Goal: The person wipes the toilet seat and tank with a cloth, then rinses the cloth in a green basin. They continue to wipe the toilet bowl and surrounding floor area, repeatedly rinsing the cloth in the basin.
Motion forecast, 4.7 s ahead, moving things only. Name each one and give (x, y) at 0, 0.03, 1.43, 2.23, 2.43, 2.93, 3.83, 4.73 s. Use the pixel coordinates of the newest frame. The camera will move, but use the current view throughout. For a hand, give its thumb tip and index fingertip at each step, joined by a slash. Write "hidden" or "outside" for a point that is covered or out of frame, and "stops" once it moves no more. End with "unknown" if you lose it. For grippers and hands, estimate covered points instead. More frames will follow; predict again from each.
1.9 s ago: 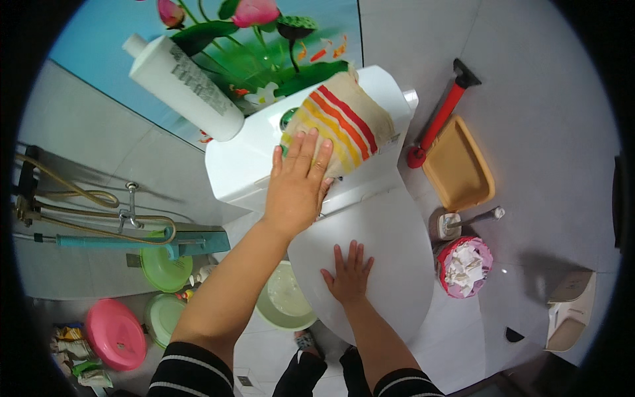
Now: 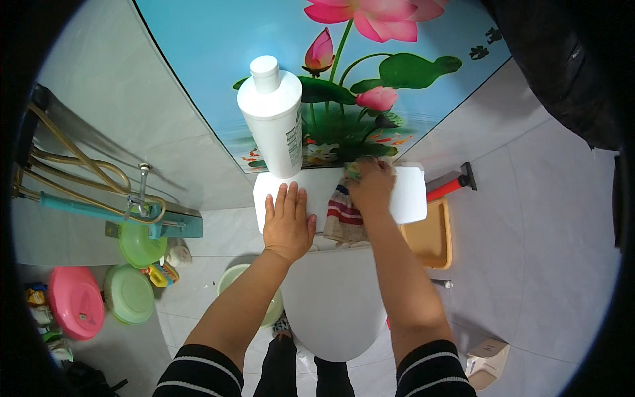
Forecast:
striped multicolored cleaning cloth: (352, 198) (348, 196) (394, 198) (409, 208) (399, 224) (405, 195) (410, 232) (335, 226)
left hand: (311, 218)/(302, 191) (311, 218)/(302, 191) (313, 219)/(304, 192) (298, 212)/(293, 188) (383, 229)/(395, 193) (385, 224)/(408, 185) (391, 231)/(407, 190) (324, 253)/(337, 225)
right hand: (346, 184)/(350, 165) (343, 183)/(347, 165) (403, 194)/(408, 183) (417, 206)/(415, 204) (414, 209)/(413, 210) (404, 205)/(403, 207) (409, 231)/(409, 227) (360, 236)/(383, 196)

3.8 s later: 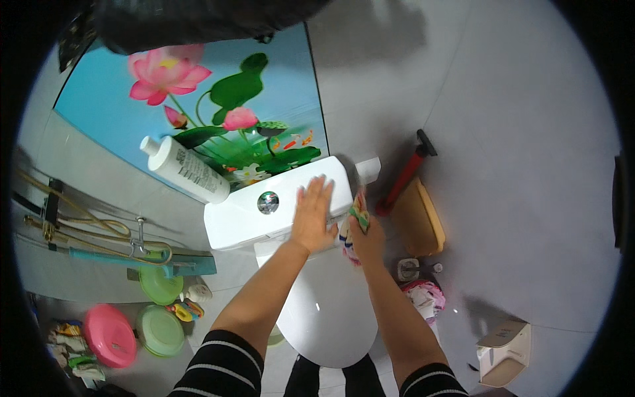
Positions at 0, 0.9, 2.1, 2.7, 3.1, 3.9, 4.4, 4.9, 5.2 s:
striped multicolored cleaning cloth: (354, 220) (267, 231) (293, 204) (269, 217) (239, 243) (254, 204) (265, 221) (226, 221) (210, 221)
left hand: (333, 224)/(329, 181) (265, 255)/(268, 229) (285, 216)/(286, 188) (260, 241)/(256, 215) (234, 266)/(227, 245) (255, 224)/(249, 202) (252, 239)/(250, 220) (232, 237)/(220, 228) (218, 234)/(206, 224)
right hand: (349, 219)/(356, 217) (308, 236)/(318, 194) (314, 243)/(318, 194) (322, 246)/(317, 202) (324, 247)/(320, 201) (323, 244)/(318, 200) stops

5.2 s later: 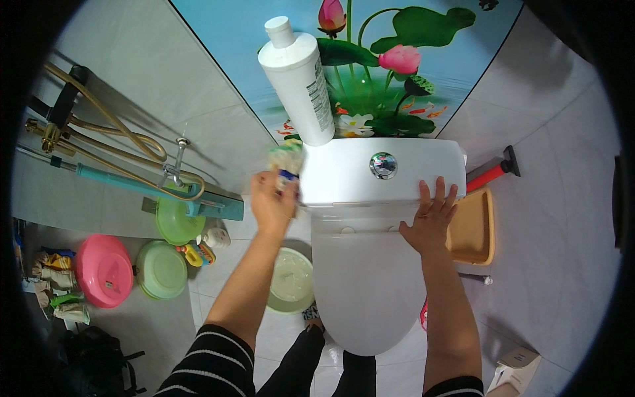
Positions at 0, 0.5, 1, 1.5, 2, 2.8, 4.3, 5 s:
striped multicolored cleaning cloth: (286, 166) (326, 180) (409, 187) (424, 156) (455, 167) (391, 213) (407, 199) (416, 207)
left hand: (292, 185)/(280, 169) (325, 206)/(316, 186) (366, 189)/(383, 187) (353, 201)/(338, 166) (352, 201)/(337, 162) (329, 216)/(333, 159) (328, 206)/(330, 154) (327, 200)/(327, 154)
right hand: (405, 223)/(422, 181) (404, 222)/(419, 180) (391, 218)/(406, 187) (424, 167)/(425, 147) (443, 183)/(452, 163) (378, 229)/(399, 217) (376, 213)/(397, 200) (413, 204)/(432, 204)

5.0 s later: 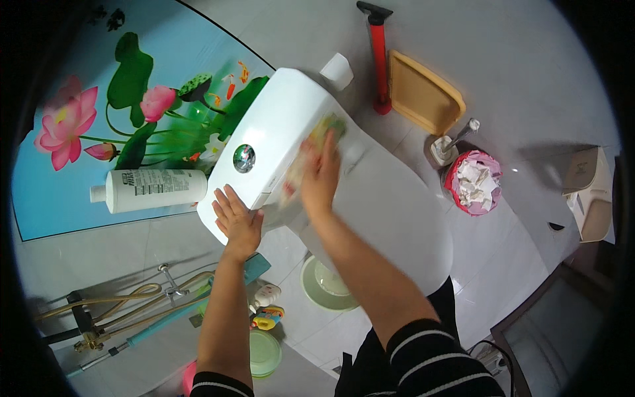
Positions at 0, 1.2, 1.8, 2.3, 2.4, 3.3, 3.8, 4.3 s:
striped multicolored cleaning cloth: (317, 147) (304, 181) (324, 148) (349, 140) (347, 148) (317, 174) (329, 182) (348, 179)
left hand: (260, 213)/(224, 187) (283, 167)/(284, 129) (281, 167)/(284, 129) unknown
right hand: (311, 149)/(331, 128) (294, 192)/(312, 169) (314, 158)/(338, 138) (344, 142)/(360, 133) (346, 146)/(358, 138) (316, 168)/(324, 159) (331, 192)/(344, 167) (356, 189)/(351, 178)

